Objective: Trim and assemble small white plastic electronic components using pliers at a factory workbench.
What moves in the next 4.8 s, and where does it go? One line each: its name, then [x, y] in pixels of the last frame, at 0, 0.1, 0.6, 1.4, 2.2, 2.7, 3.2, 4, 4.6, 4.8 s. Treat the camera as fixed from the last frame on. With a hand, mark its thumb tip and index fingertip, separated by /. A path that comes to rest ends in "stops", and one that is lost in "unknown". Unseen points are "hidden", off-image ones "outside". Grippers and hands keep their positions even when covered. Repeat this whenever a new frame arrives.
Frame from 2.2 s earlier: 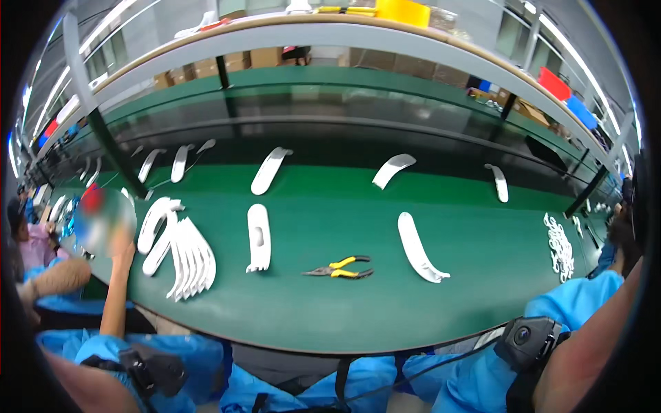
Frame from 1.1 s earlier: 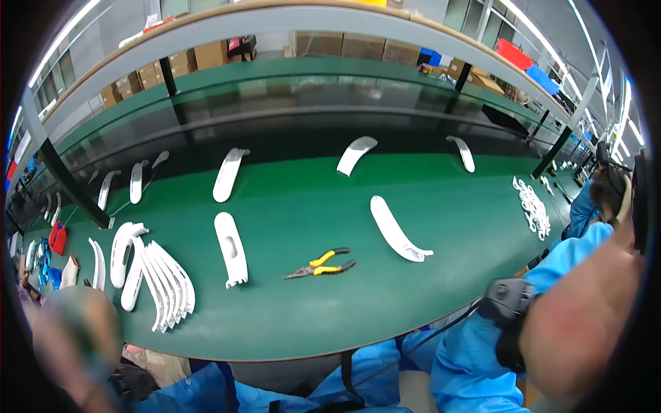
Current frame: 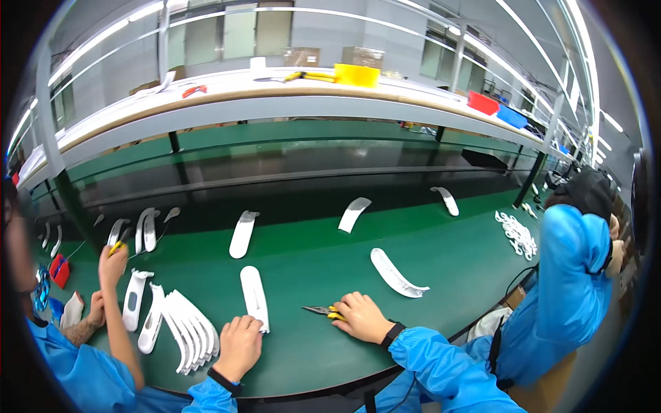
yellow-handled needle-nose pliers: [328, 312] [332, 312] [336, 309] [336, 309] [336, 309] [336, 312] [377, 320] [366, 331] [367, 339] [362, 355]
curved white plastic shell with speaker grille: [254, 297] [256, 298] [257, 298] [257, 298] [257, 298] [258, 296] [315, 336] [349, 369] [339, 369] [333, 348]
curved white plastic shell with oval window: [393, 276] [393, 276] [393, 276] [396, 275] [425, 251] [431, 251] stops
left hand: [261, 335]/[262, 326] [259, 340]/[259, 324] [312, 344]/[313, 335] [317, 344]/[319, 336] [311, 342]/[314, 333] [260, 328]/[256, 317] [292, 370]/[288, 361] [350, 401]/[345, 392] [322, 398]/[320, 393] [318, 390]/[315, 384]
right hand: [337, 322]/[338, 306] [337, 323]/[338, 307] [340, 325]/[338, 307] [419, 289]/[422, 278] [434, 273]/[435, 265] [344, 329]/[346, 310] [384, 324]/[368, 326] [350, 345]/[356, 336] [344, 357]/[348, 346] [339, 365]/[340, 354]

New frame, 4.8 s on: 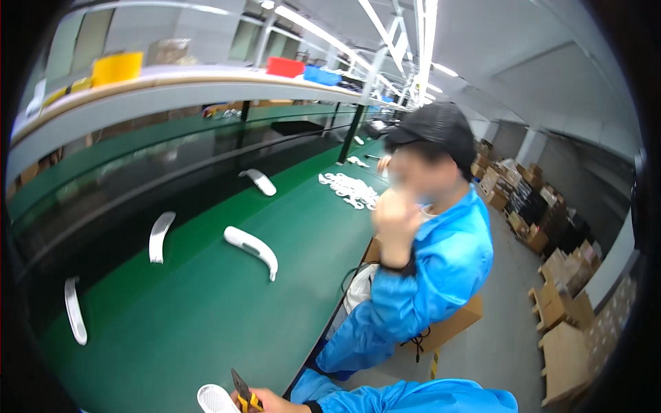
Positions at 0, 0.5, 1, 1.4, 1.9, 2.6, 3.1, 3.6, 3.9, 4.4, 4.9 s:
yellow-handled needle-nose pliers: [246, 396] [245, 395] [245, 392] [244, 390] [250, 406] [236, 387] [238, 392] [236, 397] outside outside outside
curved white plastic shell with speaker grille: [217, 401] hidden hidden hidden outside outside outside outside outside stops
right hand: outside/[229, 402] [367, 254]/[370, 250] [406, 167]/[408, 173] [404, 169]/[406, 169] outside/[237, 412] [241, 387]/[232, 385] [241, 386]/[242, 392] [238, 393]/[243, 401] [235, 410]/outside outside outside

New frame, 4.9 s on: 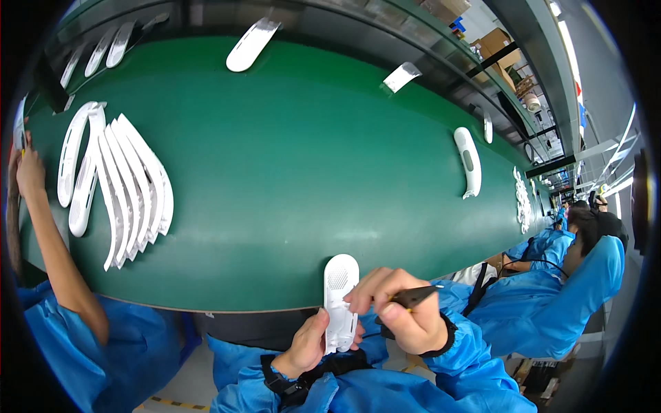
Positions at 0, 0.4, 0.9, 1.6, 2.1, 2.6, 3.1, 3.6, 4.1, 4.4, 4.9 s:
yellow-handled needle-nose pliers: [409, 298] [399, 301] [431, 237] [440, 237] [398, 297] [376, 317] [402, 286] [374, 293] [402, 284] [404, 283] [394, 291]
right hand: [379, 304]/[371, 304] [369, 302]/[372, 303] [446, 213]/[434, 229] [427, 225]/[416, 235] [374, 294]/[363, 308] [343, 302]/[344, 311] [377, 279]/[368, 296] [347, 293]/[345, 299] [374, 279]/[364, 296] [387, 274]/[377, 294] [375, 278]/[368, 297]

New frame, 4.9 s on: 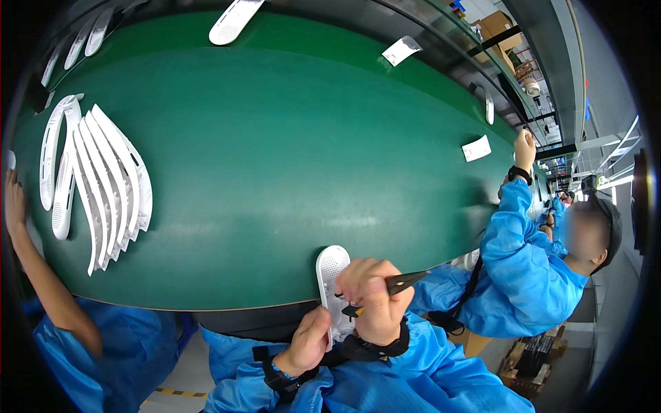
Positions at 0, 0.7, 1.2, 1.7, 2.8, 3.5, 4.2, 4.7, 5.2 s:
yellow-handled needle-nose pliers: [393, 286] [396, 262] [440, 255] [417, 276] [384, 235] [405, 231] [396, 232] [395, 269] [389, 286]
curved white plastic shell with speaker grille: [334, 292] [330, 293] [330, 297] [373, 305] [348, 286] [330, 273] [323, 267] [329, 261] [334, 258]
left hand: [317, 307]/[347, 303] [327, 317]/[343, 297] [330, 336]/[323, 312] [341, 338]/[353, 306] [345, 340]/[338, 321] [326, 319]/[324, 306] [325, 312]/[330, 304] [330, 308]/[337, 303] [330, 308]/[334, 295]
right hand: [373, 272]/[365, 292] [384, 249]/[370, 275] [429, 247]/[413, 260] [407, 300]/[376, 267] [360, 236]/[363, 238] [397, 230]/[379, 223] [375, 246]/[369, 234] [371, 274]/[356, 277] [363, 283]/[358, 289]

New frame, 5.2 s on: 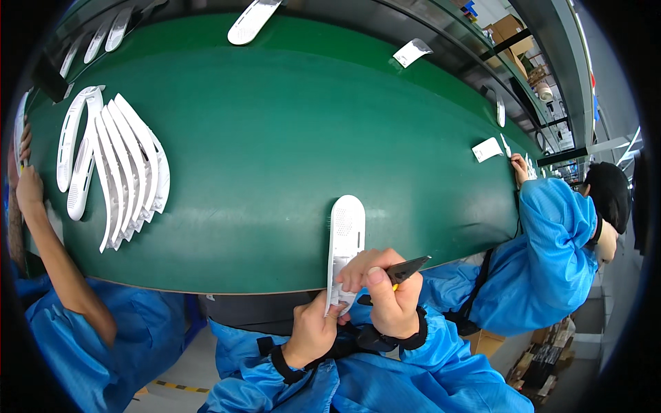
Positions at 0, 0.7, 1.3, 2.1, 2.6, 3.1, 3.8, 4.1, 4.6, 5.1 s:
yellow-handled needle-nose pliers: [397, 275] [398, 282] [383, 321] [390, 287] [372, 308] [444, 268] [356, 284] [393, 176] [369, 154] [372, 143]
curved white plastic shell with speaker grille: [345, 252] [345, 252] [346, 252] [347, 250] [350, 251] [352, 259] [304, 217] [331, 118] [357, 27] [357, 27]
left hand: [339, 302]/[343, 289] [341, 299]/[346, 291] [340, 300]/[344, 292] [344, 300]/[348, 302] [345, 304]/[345, 297] [353, 309]/[355, 289] [317, 268]/[315, 244] [294, 243]/[281, 203] [367, 272]/[368, 254] [403, 267]/[393, 243]
right hand: [371, 270]/[366, 279] [372, 275]/[363, 283] [351, 300]/[354, 308] [364, 276]/[359, 289] [340, 293]/[341, 300] [412, 265]/[407, 261] [333, 306]/[328, 285] [375, 179]/[371, 165] [370, 131]/[360, 132] [371, 127]/[371, 123]

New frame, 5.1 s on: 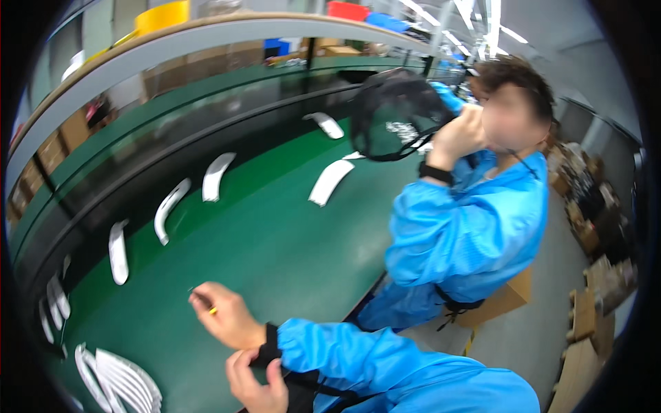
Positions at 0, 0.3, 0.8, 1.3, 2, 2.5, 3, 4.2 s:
yellow-handled needle-nose pliers: [206, 304] [207, 292] [213, 290] [219, 272] [175, 337] [175, 342] [174, 350] [186, 268]
left hand: [274, 359]/[254, 352] [276, 359]/[262, 355] [266, 367]/[262, 362] [289, 378]/[279, 375] [260, 361]/[257, 352] [237, 358]/[245, 345] [242, 363]/[240, 343] [269, 369]/[259, 351]
right hand: [196, 298]/[196, 293] [198, 293]/[201, 292] [201, 275]/[198, 277] [211, 256]/[208, 259] [182, 335]/[181, 332] [179, 340]/[180, 336] [182, 350]/[180, 340] [174, 252]/[172, 255]

